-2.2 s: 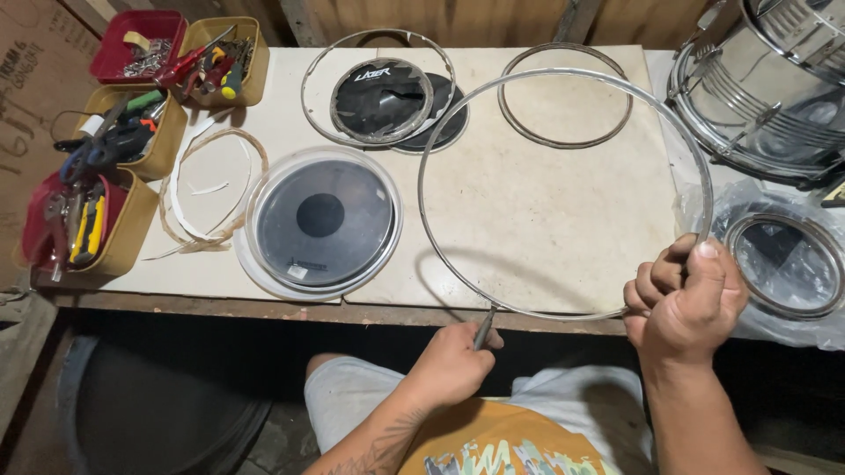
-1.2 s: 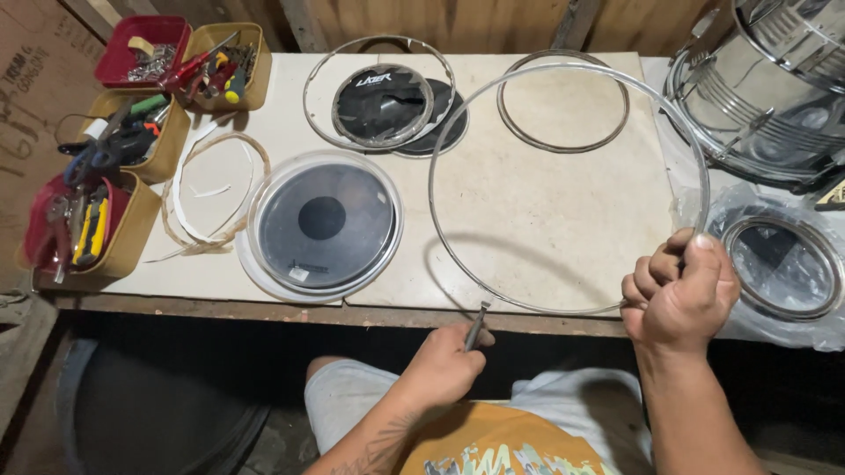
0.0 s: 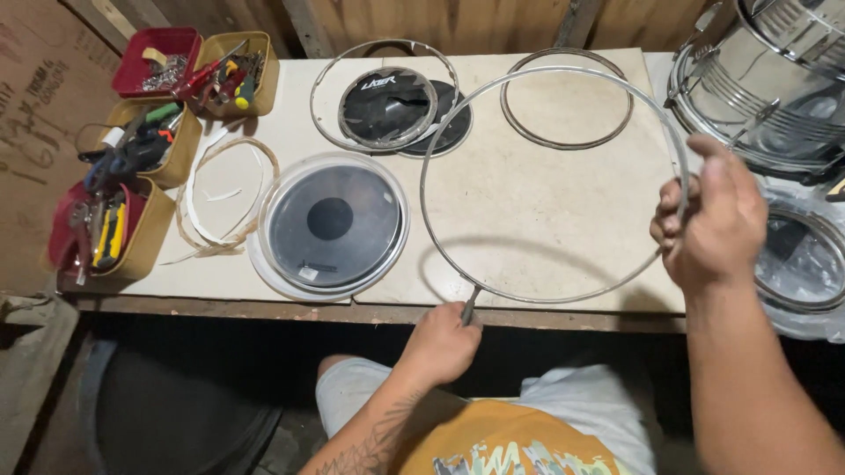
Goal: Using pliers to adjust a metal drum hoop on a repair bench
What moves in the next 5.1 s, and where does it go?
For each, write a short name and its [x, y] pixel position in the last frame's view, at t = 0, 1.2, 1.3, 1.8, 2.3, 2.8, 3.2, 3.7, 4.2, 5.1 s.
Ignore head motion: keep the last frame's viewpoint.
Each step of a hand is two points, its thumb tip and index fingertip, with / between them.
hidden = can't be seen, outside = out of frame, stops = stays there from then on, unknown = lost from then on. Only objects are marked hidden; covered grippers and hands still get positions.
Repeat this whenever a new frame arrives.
large silver metal drum hoop: [554, 183] [548, 156] [547, 159] [547, 163] [548, 165] [554, 162] [554, 165] stops
dark metal pliers: [469, 310] [467, 295] [467, 294] [467, 290] [465, 291] [467, 299] [470, 300] [469, 297] [466, 300] [473, 298]
left hand: [472, 325]/[467, 340] [464, 322]/[480, 311] [464, 322]/[480, 310] [464, 317]/[479, 309] [468, 312]/[466, 321] [462, 325]/[479, 317] [466, 325]/[483, 318] [470, 315]/[464, 326] [461, 322]/[479, 321] [473, 320]/[483, 325]
right hand: [715, 159]/[688, 141] [685, 128]/[679, 109] [683, 130]/[676, 114] [681, 138]/[672, 120] [682, 141]/[672, 124] [691, 144]/[688, 125] [690, 148]/[687, 128] [683, 154]/[676, 133] [683, 148]/[679, 129] [682, 158]/[677, 136]

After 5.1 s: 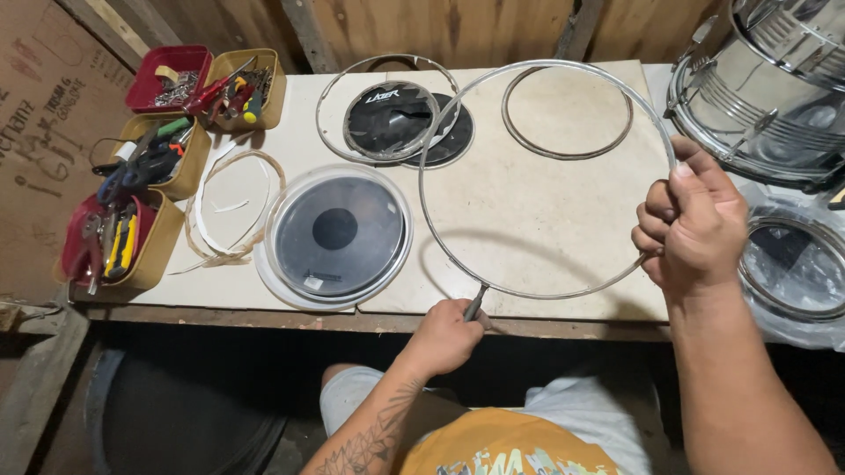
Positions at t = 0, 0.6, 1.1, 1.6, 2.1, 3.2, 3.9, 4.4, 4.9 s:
left hand: [475, 328]/[485, 333] [472, 336]/[489, 328] [481, 331]/[496, 331] [478, 335]/[492, 331] [476, 336]/[491, 329] [485, 333]/[498, 335] [480, 339]/[496, 337] [488, 336]/[504, 334] [482, 331]/[494, 332]
right hand: [678, 167]/[672, 147] [685, 164]/[682, 146] [677, 172]/[671, 150] [683, 170]/[679, 150] [678, 169]/[674, 148] [675, 187]/[669, 163] [686, 182]/[683, 161] [678, 189]/[676, 163] [680, 188]/[677, 165]

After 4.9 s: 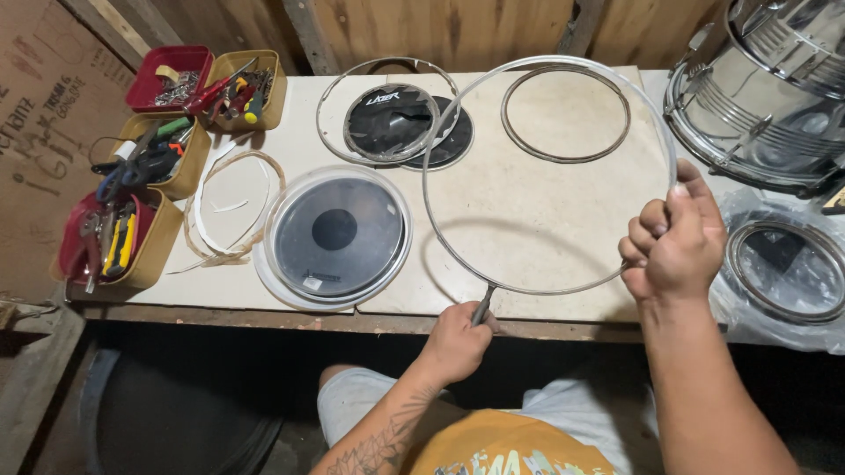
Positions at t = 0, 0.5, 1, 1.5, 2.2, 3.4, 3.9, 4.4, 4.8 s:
right hand: [678, 190]/[674, 168] [680, 196]/[682, 171] [673, 199]/[668, 180] [674, 197]/[674, 173] [698, 175]/[696, 157] [695, 177]/[693, 159] [691, 181]/[688, 162] [689, 180]/[685, 162] [682, 185]/[677, 165]

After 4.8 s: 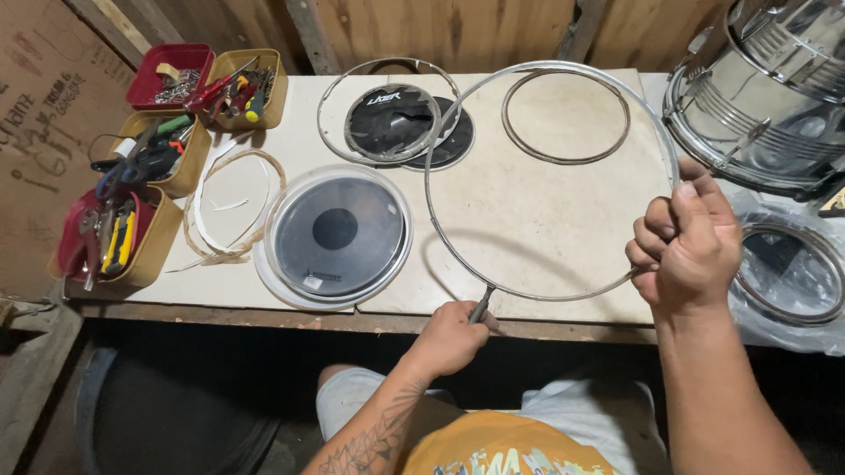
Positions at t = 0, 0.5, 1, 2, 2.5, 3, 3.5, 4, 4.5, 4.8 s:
right hand: [684, 186]/[679, 166] [687, 187]/[685, 169] [695, 185]/[694, 170] [681, 189]/[678, 172] [686, 183]/[685, 168] [683, 189]/[682, 173] [678, 194]/[675, 176] [691, 190]/[691, 174] [689, 194]/[687, 179] [682, 199]/[679, 185]

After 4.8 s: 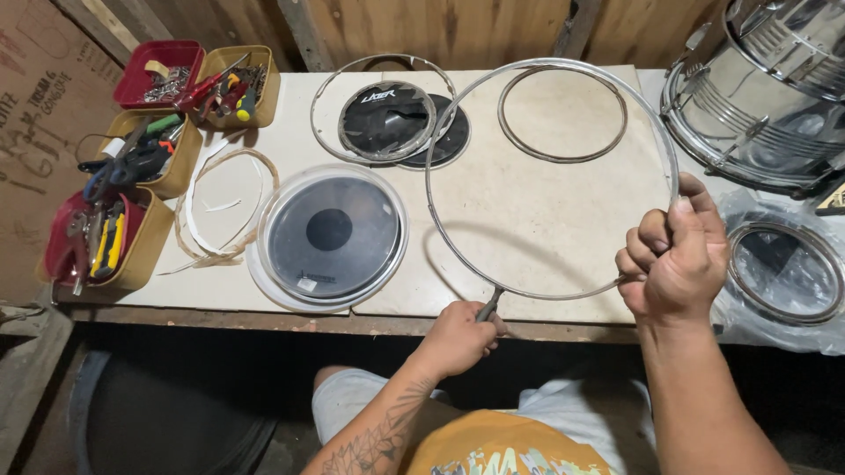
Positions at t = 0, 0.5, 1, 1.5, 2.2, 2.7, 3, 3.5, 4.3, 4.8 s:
dark metal pliers: [488, 309] [485, 311] [490, 313] [488, 313] [492, 311] [493, 310] [490, 310] [472, 311] stops
left hand: [490, 330]/[502, 337] [483, 334]/[497, 332] [488, 339]/[506, 334] [486, 337]/[497, 340] [490, 341]/[507, 333] [492, 334]/[513, 334] [488, 336]/[497, 337] [467, 333]/[476, 338] [473, 334]/[489, 329] [481, 325]/[476, 336]
right hand: [680, 201]/[677, 186] [683, 201]/[682, 182] [677, 204]/[675, 186] [678, 200]/[675, 180] [680, 197]/[679, 183] [671, 203]/[671, 186] [675, 202]/[677, 182] [687, 185]/[682, 165] [689, 185]/[685, 165] [686, 189]/[681, 172]

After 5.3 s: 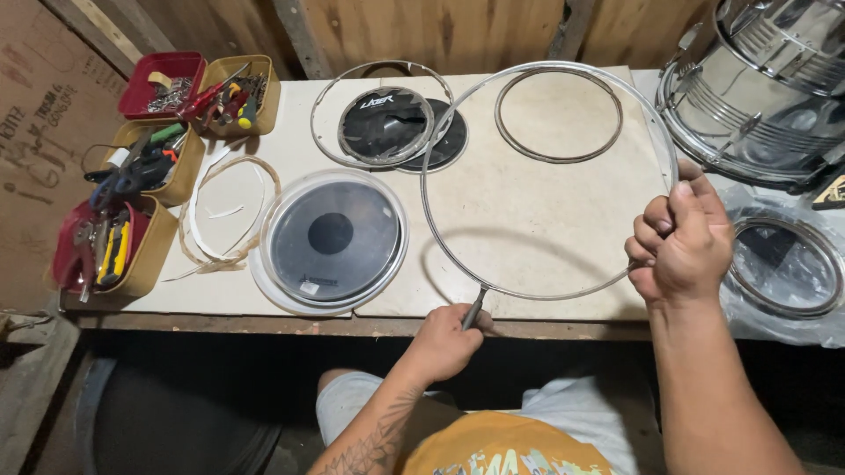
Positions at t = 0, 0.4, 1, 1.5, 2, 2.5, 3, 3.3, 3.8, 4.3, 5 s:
dark metal pliers: [474, 310] [483, 313] [478, 312] [478, 310] [479, 314] [487, 311] stops
left hand: [471, 334]/[491, 329] [479, 338]/[495, 335] [479, 334]/[492, 331] [482, 326]/[475, 338] [478, 338]/[495, 332] [485, 338]/[502, 329] [487, 331]/[499, 334] [482, 337]/[491, 339] [483, 338]/[501, 331] stops

